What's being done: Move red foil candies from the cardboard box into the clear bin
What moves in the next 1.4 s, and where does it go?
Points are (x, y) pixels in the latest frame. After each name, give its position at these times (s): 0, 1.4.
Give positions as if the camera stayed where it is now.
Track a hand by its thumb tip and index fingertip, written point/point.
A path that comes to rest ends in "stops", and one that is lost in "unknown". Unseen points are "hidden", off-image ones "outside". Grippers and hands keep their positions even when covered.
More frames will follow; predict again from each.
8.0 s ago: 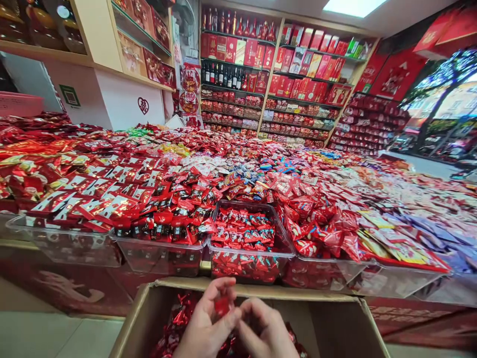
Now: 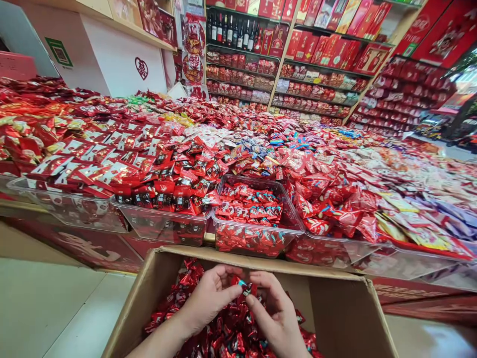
left hand: (243, 288)/(243, 273) (241, 305)/(242, 298)
right hand: (251, 299)/(248, 286) (270, 183)/(269, 183)

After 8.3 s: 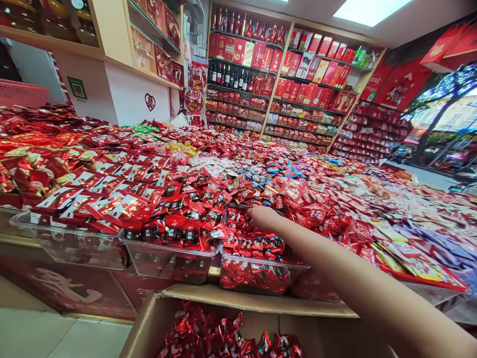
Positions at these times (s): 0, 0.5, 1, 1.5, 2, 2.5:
red foil candy: hidden hidden hidden (255, 336) (252, 336) (267, 346)

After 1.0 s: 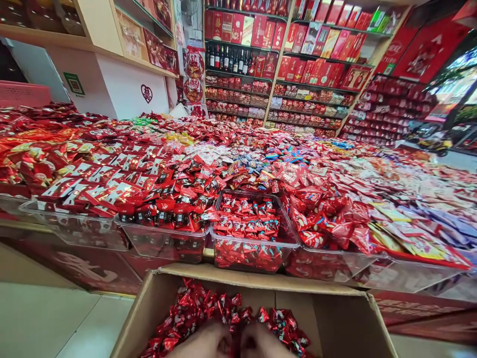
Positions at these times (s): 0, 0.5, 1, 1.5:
left hand: (232, 356)/(234, 350) (243, 310)/(247, 312) (243, 317)/(244, 292) (237, 316)/(243, 304)
right hand: (247, 344)/(245, 343) (251, 306)/(250, 311) (251, 307)/(249, 296) (267, 311)/(255, 305)

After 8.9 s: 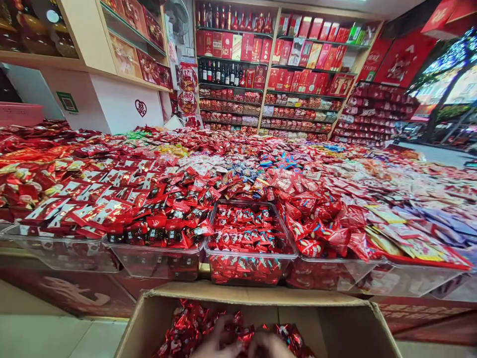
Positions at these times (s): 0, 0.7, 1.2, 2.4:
red foil candy: hidden (244, 326) (243, 331) (258, 204)
left hand: (243, 338)/(245, 321) (238, 320)/(239, 322) (242, 332)/(237, 328) (241, 336)/(238, 334)
right hand: outside (256, 340)/(254, 340) (252, 349)/(252, 347) (261, 213)/(262, 209)

